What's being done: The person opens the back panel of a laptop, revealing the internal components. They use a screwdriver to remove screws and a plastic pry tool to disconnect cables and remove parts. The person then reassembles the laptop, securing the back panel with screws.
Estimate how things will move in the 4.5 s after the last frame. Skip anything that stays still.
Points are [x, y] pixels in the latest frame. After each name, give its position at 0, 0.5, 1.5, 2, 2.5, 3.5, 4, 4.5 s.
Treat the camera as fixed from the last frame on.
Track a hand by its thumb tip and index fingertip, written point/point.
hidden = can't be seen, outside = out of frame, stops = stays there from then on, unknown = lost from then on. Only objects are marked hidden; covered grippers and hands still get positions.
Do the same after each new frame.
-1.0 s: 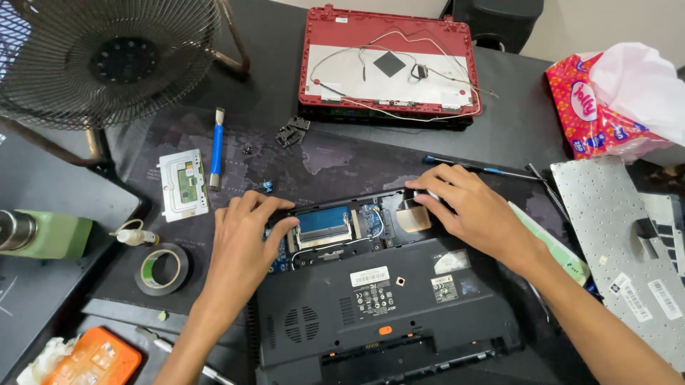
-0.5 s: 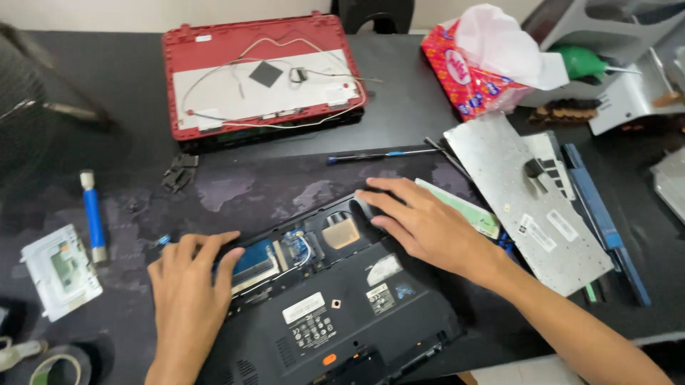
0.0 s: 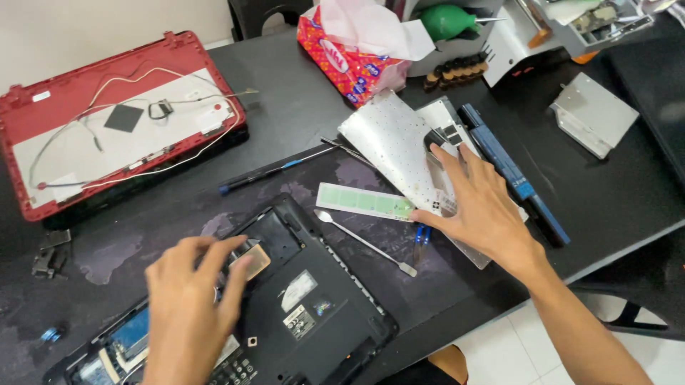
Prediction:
black and grey laptop: [241, 321] [269, 287] [239, 336] [239, 354] [225, 372] [228, 379] [224, 380] outside
silver-backed laptop keyboard: [423, 171] [557, 152] [478, 174] [364, 237] stops
left hand: [247, 266]/[238, 239] [410, 226]/[407, 207] [311, 250]/[306, 229] [152, 310]/[143, 298] [128, 323]/[125, 318] [152, 294]/[152, 300] [105, 336]/[106, 347] outside
right hand: [414, 219]/[436, 147] [554, 188]/[526, 145] [476, 212]/[498, 151] [420, 196]/[444, 145] [274, 249]/[257, 218] [154, 295]/[172, 289] [155, 292]/[177, 291] [78, 296]/[106, 280]

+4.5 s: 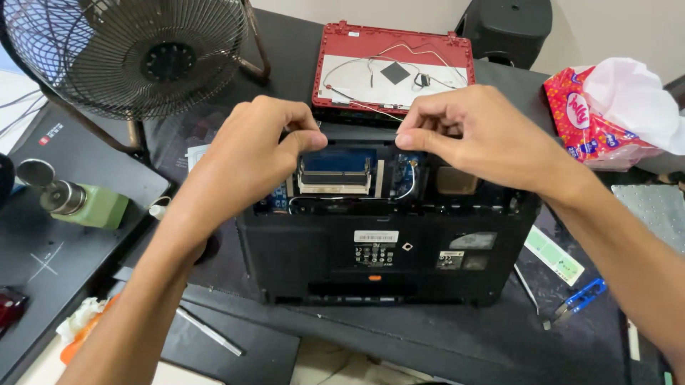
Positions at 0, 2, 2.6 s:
black and grey laptop: [380, 227] [370, 257] [375, 248]
left hand: [321, 142]/[315, 140] [318, 369]/[309, 350] [370, 359]/[363, 326]
right hand: [402, 146]/[407, 150] [484, 157]/[518, 129] [513, 160]/[581, 117]

